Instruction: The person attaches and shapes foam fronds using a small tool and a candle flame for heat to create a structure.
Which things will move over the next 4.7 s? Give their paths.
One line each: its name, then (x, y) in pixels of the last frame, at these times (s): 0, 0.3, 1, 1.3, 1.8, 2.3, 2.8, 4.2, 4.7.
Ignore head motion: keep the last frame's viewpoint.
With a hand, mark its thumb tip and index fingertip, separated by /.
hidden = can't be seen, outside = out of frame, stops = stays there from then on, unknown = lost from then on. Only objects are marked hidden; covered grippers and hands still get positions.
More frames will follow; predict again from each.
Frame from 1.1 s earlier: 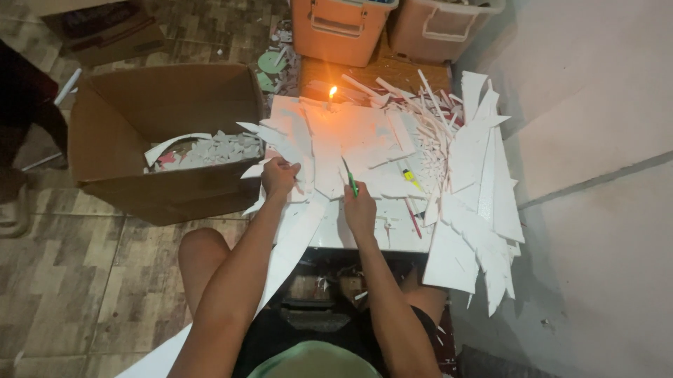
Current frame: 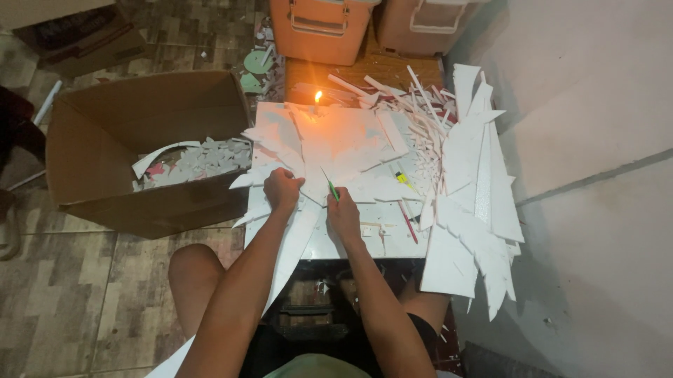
green-handled craft knife: (331, 187) (333, 187) (332, 185) (332, 187) (331, 174) (345, 177) (340, 185) (315, 196) (312, 195)
left hand: (300, 181)/(288, 177) (302, 187)/(289, 178) (301, 189)/(291, 181) (303, 179)/(289, 180) (300, 164)/(293, 162) (293, 171)/(284, 165) (301, 175)/(292, 167) (301, 181)/(290, 177) (302, 181)/(292, 176)
right hand: (330, 195)/(332, 193) (331, 194)/(332, 192) (331, 193)/(333, 190) (332, 194)/(332, 191) (334, 187)/(333, 178) (346, 189)/(348, 180) (344, 194)/(343, 188) (312, 211)/(320, 206) (304, 214)/(316, 202)

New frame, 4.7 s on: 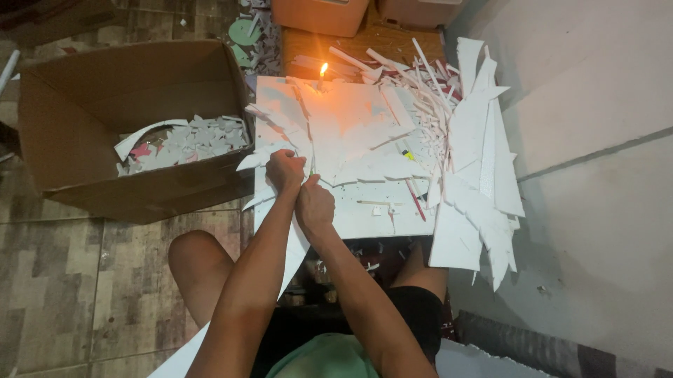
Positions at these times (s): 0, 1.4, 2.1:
right hand: (306, 194)/(317, 182) (315, 189)/(320, 189) (312, 192)/(314, 197)

